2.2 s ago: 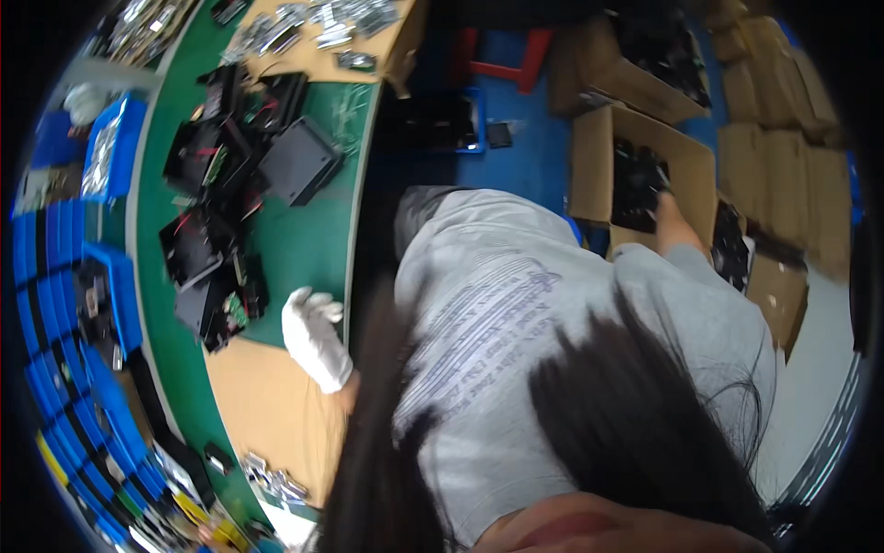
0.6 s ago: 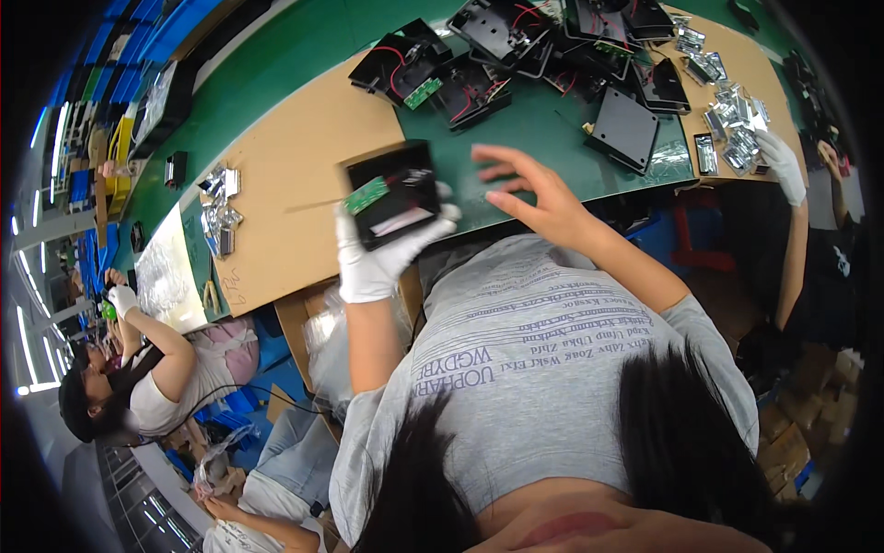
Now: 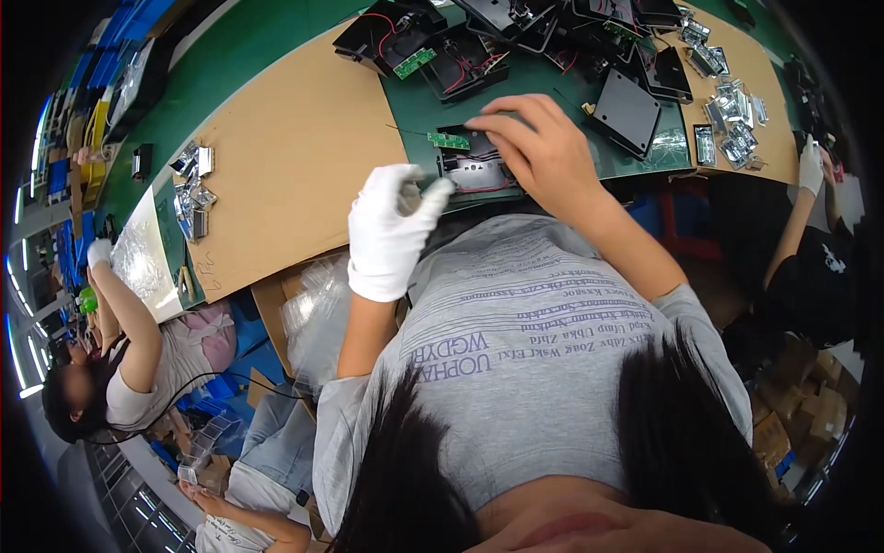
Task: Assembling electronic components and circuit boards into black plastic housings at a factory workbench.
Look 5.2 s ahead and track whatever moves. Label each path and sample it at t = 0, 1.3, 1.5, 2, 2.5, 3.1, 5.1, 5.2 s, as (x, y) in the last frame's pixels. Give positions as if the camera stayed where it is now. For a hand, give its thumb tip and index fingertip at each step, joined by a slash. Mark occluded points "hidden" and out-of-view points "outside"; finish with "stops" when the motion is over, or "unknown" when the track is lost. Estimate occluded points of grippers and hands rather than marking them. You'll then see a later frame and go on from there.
left hand: (429, 183)/(419, 174) (459, 168)/(438, 131) (465, 162)/(448, 123) (437, 182)/(437, 170) (432, 159)/(431, 151) (479, 146)/(479, 136) (206, 163)/(195, 165) (206, 160)/(196, 162)
right hand: (493, 138)/(472, 109) (484, 151)/(492, 154) (481, 154)/(489, 155) (491, 183)/(500, 181) (490, 181)/(498, 181) (493, 183)/(494, 181) (517, 162)/(514, 153) (516, 163)/(512, 153)

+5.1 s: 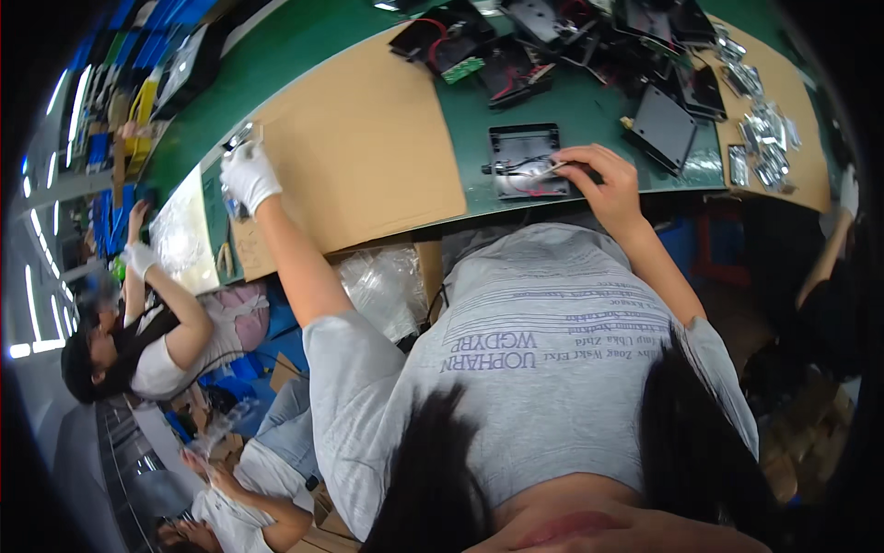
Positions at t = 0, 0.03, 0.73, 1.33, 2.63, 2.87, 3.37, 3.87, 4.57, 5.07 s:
silver reflector: (242, 137) (247, 133) (530, 135) (522, 145) (526, 134) (526, 135) (527, 135) (526, 136) (527, 137) (534, 143)
left hand: (259, 141)/(248, 142) (260, 138)/(249, 140) (507, 141)/(508, 130) (514, 166)/(517, 138) (515, 156)/(519, 115) (516, 158)/(519, 115) (515, 156)/(518, 115) (517, 157)/(520, 116) (513, 156)/(517, 118) (515, 152)/(513, 130)
right hand: (560, 169)/(557, 160) (559, 170)/(556, 160) (551, 168)/(551, 163) (545, 163)/(562, 160) (540, 202)/(557, 119) stops

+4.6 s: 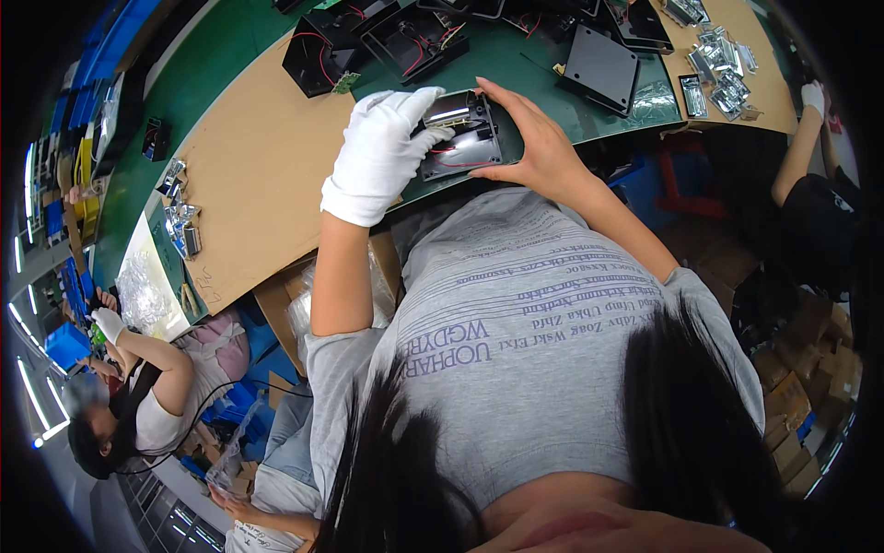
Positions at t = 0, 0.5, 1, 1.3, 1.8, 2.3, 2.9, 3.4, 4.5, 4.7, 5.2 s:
black plastic housing with wired circuit board: (460, 135) (465, 138) (470, 133) (469, 131) (472, 135) (453, 135) (447, 130) (452, 156) (412, 161) (377, 163) (187, 43)
silver reflector: (449, 109) (459, 115) (465, 109) (462, 106) (464, 110) (453, 129) (444, 120) (450, 142) (403, 167) (365, 159) (178, 42)
left hand: (438, 132)/(433, 92) (440, 128)/(433, 105) (449, 126)/(438, 103) (448, 127)/(439, 102) (444, 133)/(436, 95) (458, 156)/(408, 109) (457, 156)/(402, 105) (461, 174)/(420, 117) (436, 172)/(407, 139) (410, 168)/(379, 141) (176, 102)/(169, 116)

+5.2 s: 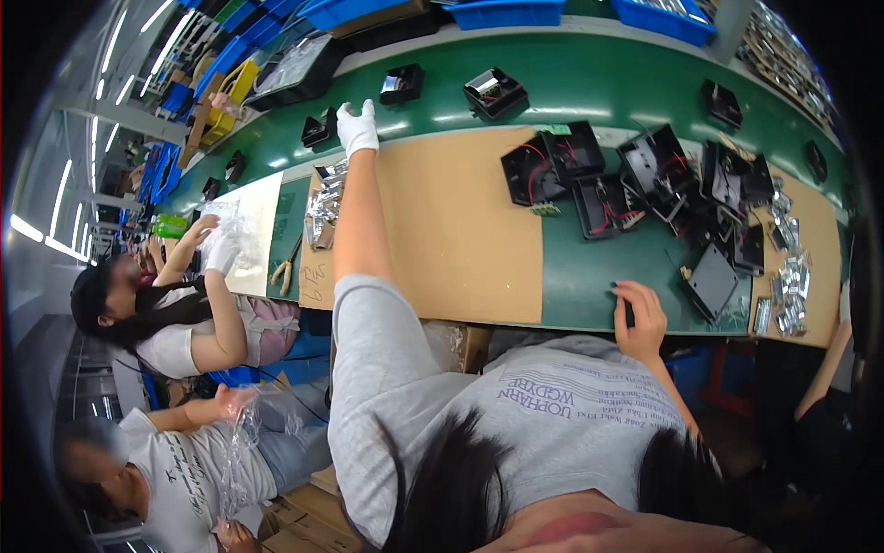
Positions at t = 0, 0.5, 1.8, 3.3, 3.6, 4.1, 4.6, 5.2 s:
black plastic housing with wired circuit board: (319, 129) (289, 137) (598, 183) stops
black plastic housing with wired circuit board: (722, 102) (722, 102) (722, 102) (604, 290) (591, 293) (597, 291) (620, 298) (629, 293)
left hand: (373, 101)/(356, 105) (321, 125)/(323, 139) (630, 92)/(620, 88) (578, 310)/(587, 295) (579, 321)/(581, 306) (549, 281)/(556, 252) (583, 278)/(585, 264) (580, 290)/(583, 268)
right hand: (618, 304)/(615, 294) (618, 309)/(612, 295) (603, 308)/(601, 297) (623, 288)/(619, 277) (601, 259)/(598, 247) (602, 287)/(598, 276) (605, 293)/(602, 278) (613, 280)/(618, 275)

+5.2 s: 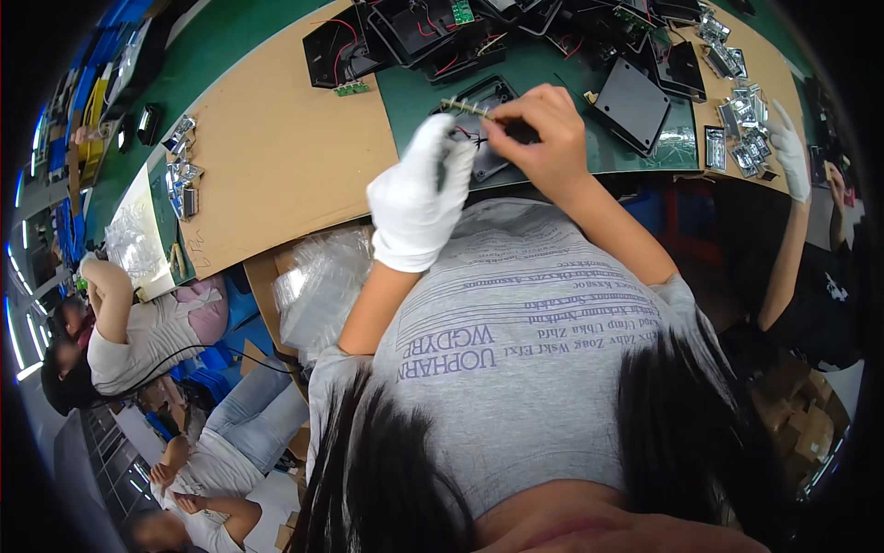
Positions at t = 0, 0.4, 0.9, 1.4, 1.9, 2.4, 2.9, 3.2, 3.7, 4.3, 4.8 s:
black plastic housing with wired circuit board: (483, 131) (484, 129) (486, 129) (487, 128) (492, 132) (494, 151) (490, 149) (492, 151) (478, 153) (486, 153) (487, 153)
silver reflector: (189, 202) (189, 202) (189, 202) (189, 202) (189, 202) (189, 201) (188, 199) (188, 199) (443, 111) (456, 120) (455, 129)
left hand: (442, 149)/(434, 121) (442, 155)/(437, 146) (451, 151)/(438, 141) (505, 188)/(493, 181) (486, 146)/(466, 117) (201, 175)/(191, 175) (178, 197)/(171, 201) (187, 194)/(180, 192) (422, 118)/(419, 100) (431, 125)/(430, 106) (458, 150)/(440, 118)
right hand: (488, 125)/(491, 117) (499, 131)/(500, 118) (495, 130)/(496, 116) (496, 128)/(495, 113) (511, 130)/(510, 119) (506, 149)/(507, 141) (501, 149)/(502, 137) (512, 148)/(515, 137) (485, 156)/(482, 146) (490, 147)/(487, 136) (496, 141)/(502, 130)

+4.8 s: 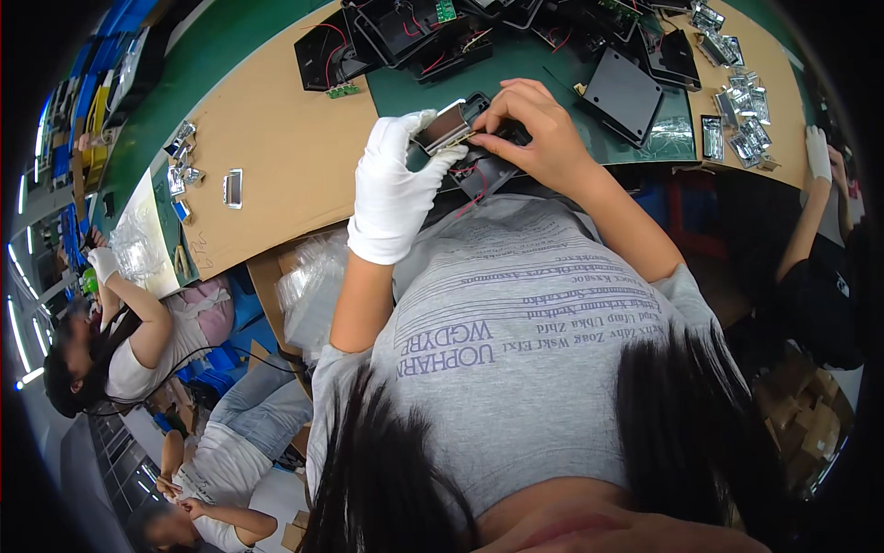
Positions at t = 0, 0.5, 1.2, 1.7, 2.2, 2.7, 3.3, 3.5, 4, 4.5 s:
black plastic housing with wired circuit board: (477, 149) (490, 160) (471, 151) (469, 151) (474, 150) (478, 150) (475, 171) (475, 176) outside outside
silver reflector: (443, 127) (449, 127) (448, 131) (449, 130) (455, 130) (463, 127) (455, 161) (464, 183) outside outside
black plastic housing with wired circuit board: hidden hidden hidden hidden hidden hidden hidden outside outside (265, 10)
left hand: (448, 148)/(428, 116) (459, 150)/(434, 112) (459, 151)/(432, 118) (459, 152)/(432, 119) (459, 151)/(440, 116) (457, 154)/(445, 117) (471, 182)/(447, 132) (460, 199)/(448, 149) outside outside
right hand: (487, 137)/(491, 126) (496, 192)/(483, 108) (462, 202)/(482, 103) (463, 202)/(482, 102) (461, 202)/(484, 104) (460, 201)/(481, 103) (482, 209)/(484, 116) (475, 210)/(462, 148) (510, 142)/(509, 112) (513, 132)/(507, 116)

